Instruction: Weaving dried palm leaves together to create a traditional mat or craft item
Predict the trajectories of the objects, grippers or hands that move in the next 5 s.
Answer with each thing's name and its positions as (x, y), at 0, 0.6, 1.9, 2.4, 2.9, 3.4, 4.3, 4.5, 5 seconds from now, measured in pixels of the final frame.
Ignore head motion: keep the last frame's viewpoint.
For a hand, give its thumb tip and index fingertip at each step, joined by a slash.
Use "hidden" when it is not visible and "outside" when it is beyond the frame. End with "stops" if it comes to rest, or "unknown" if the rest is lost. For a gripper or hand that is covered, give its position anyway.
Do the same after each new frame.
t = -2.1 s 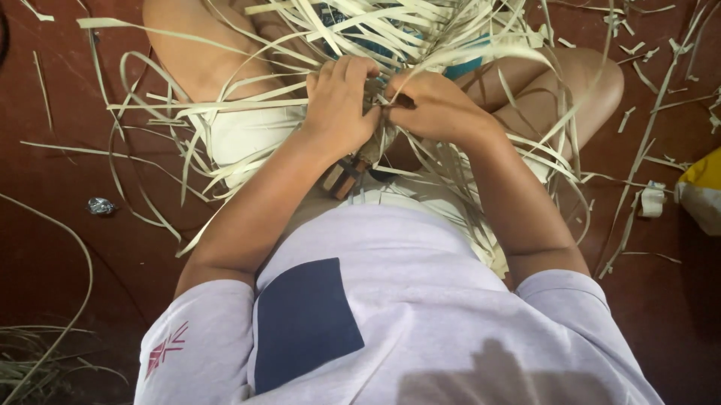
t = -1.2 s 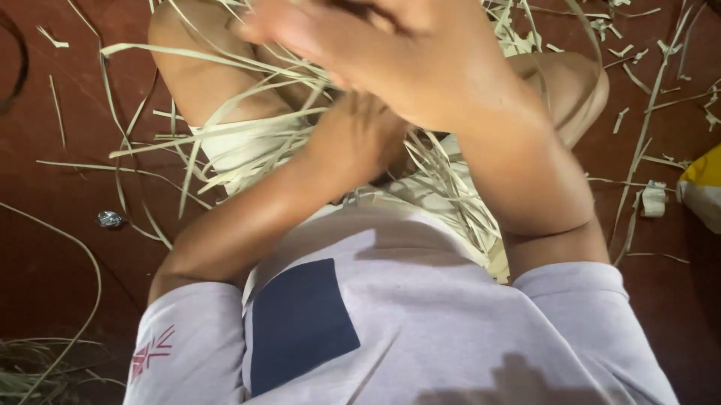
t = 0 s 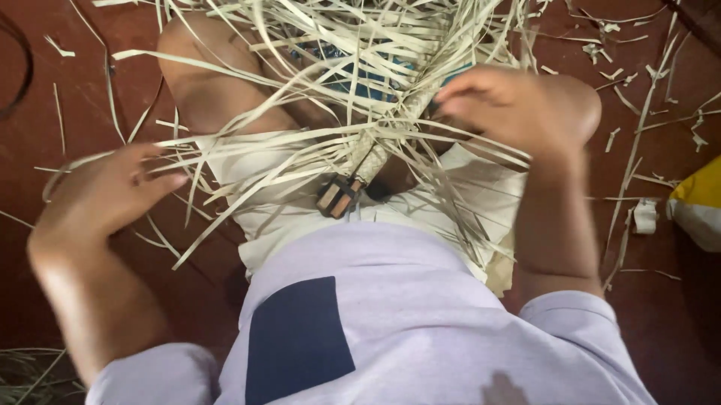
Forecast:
palm leaf weaving on wooden sticks: (399, 104) (395, 101) (404, 94) (408, 92) (407, 95) (404, 98) (406, 95) (403, 92) (405, 102)
left hand: (180, 182)/(157, 151) (290, 223)/(284, 144) (356, 122)/(357, 119) (358, 113)/(358, 112) (358, 128)/(355, 118) (359, 127)/(352, 121) (365, 118)/(362, 117) (366, 120)/(360, 116) (361, 122)/(360, 126)
right hand: (451, 106)/(443, 93) (380, 148)/(374, 145) (379, 132)/(379, 126) (377, 122)/(376, 113) (377, 132)/(374, 126) (375, 127)/(375, 121) (440, 110)/(441, 90) (369, 110)/(366, 106) (368, 153)/(373, 148)

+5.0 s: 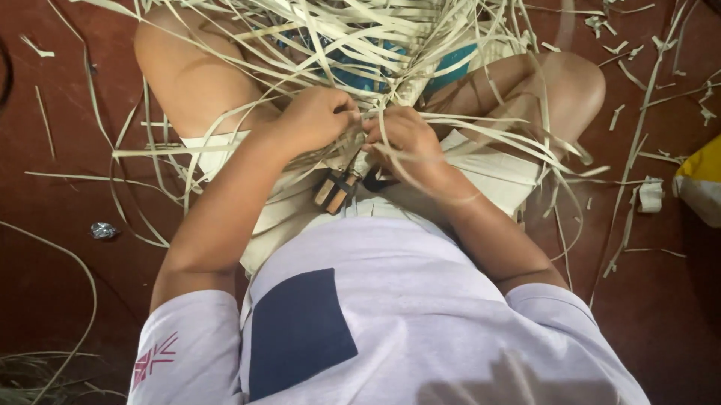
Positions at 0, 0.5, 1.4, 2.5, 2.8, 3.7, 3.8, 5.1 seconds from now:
left hand: (353, 116)/(352, 119) (354, 112)/(351, 120) (365, 114)/(357, 120) (365, 117)/(356, 113) (367, 115)/(355, 114) (364, 113)/(353, 118) (367, 115)/(353, 117) (291, 107)/(290, 96)
right hand: (360, 148)/(365, 143) (417, 103)/(423, 97) (377, 120)/(375, 118) (379, 114)/(393, 119) (378, 119)/(402, 123) (689, 35)/(666, 33) (599, 32)/outside (383, 157)/(397, 128)

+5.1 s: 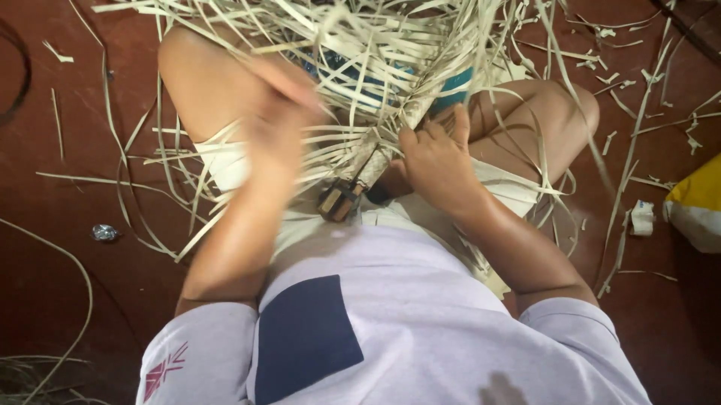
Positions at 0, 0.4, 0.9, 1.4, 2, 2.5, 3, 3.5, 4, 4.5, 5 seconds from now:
palm leaf weaving on wooden sticks: (402, 99) (404, 105) (407, 96) (398, 96) (388, 93) (394, 92) (404, 100) (403, 98) (404, 97) (401, 100) (406, 103)
left hand: (317, 108)/(317, 98) (400, 180)/(412, 153) (404, 185)/(407, 169) (398, 182)/(410, 160) (401, 178)/(409, 160) (399, 171)/(402, 158) (399, 150)/(409, 138) (345, 131)/(321, 65) (367, 122)/(378, 113) (372, 119)/(368, 117) (366, 118)/(366, 116)
right hand: (394, 165)/(410, 137) (480, 236)/(479, 214) (396, 127)/(391, 124) (385, 117)/(378, 114) (373, 108)/(374, 104) (376, 108)/(381, 110) (504, 24)/(494, 32) (394, 123)/(389, 112) (385, 110)/(379, 105) (400, 59)/(400, 56) (379, 142)/(387, 149)

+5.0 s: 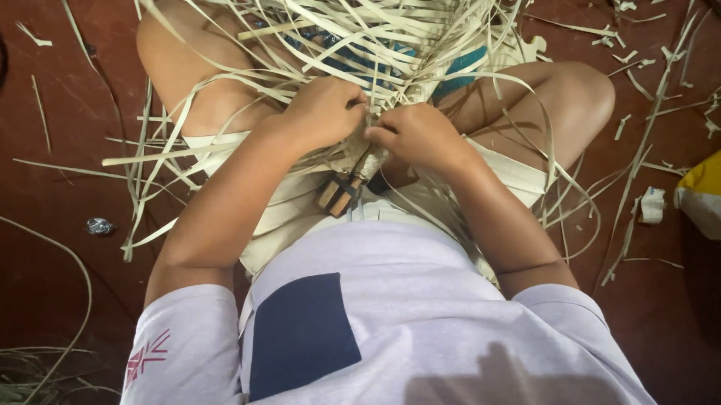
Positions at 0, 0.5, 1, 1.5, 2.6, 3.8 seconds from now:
right hand: (373, 135)/(383, 142) (389, 112)/(389, 110) (382, 112)/(390, 109) (426, 107)/(432, 109) (385, 138)/(379, 138) (415, 43)/(416, 49)

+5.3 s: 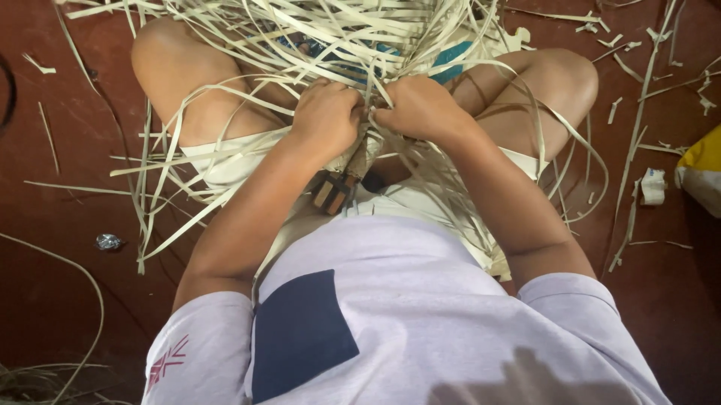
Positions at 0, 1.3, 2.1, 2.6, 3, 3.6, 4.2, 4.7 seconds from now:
palm leaf weaving on wooden sticks: (394, 85) (393, 92) (388, 86) (383, 89) (381, 91) (384, 99) (389, 91) (389, 92)
left hand: (356, 111)/(356, 107) (365, 108)/(353, 114) (362, 118)/(357, 76) (363, 119)/(338, 44) (354, 115)/(336, 38) (341, 106)/(319, 37) (355, 107)/(335, 109) (348, 108)/(344, 107)
right hand: (381, 117)/(392, 111) (588, 157)/(568, 138) (379, 109)/(376, 106) (379, 112)/(391, 110) (372, 132)/(381, 132) (447, 25)/(446, 27) (387, 7)/(390, 0) (368, 134)/(376, 136)

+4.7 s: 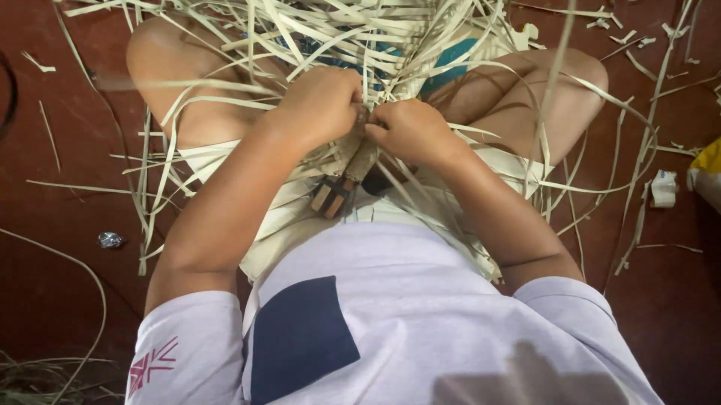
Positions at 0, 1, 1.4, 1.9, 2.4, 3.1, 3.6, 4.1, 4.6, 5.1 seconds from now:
left hand: (353, 106)/(349, 105) (354, 105)/(347, 106) (357, 109)/(349, 106) (357, 108)/(353, 106) (360, 110)/(357, 103) (362, 108)/(354, 111) (366, 101)/(356, 104) (366, 108)/(362, 104) (370, 108)/(364, 106) (372, 106)/(366, 104)
right hand: (372, 132)/(380, 134) (376, 107)/(378, 105) (372, 107)/(381, 103) (487, 69)/(491, 65) (376, 99)/(372, 87) (374, 149)/(372, 136) (386, 132)/(392, 137) (389, 88)/(387, 92) (398, 102)/(395, 95) (401, 109)/(398, 107)

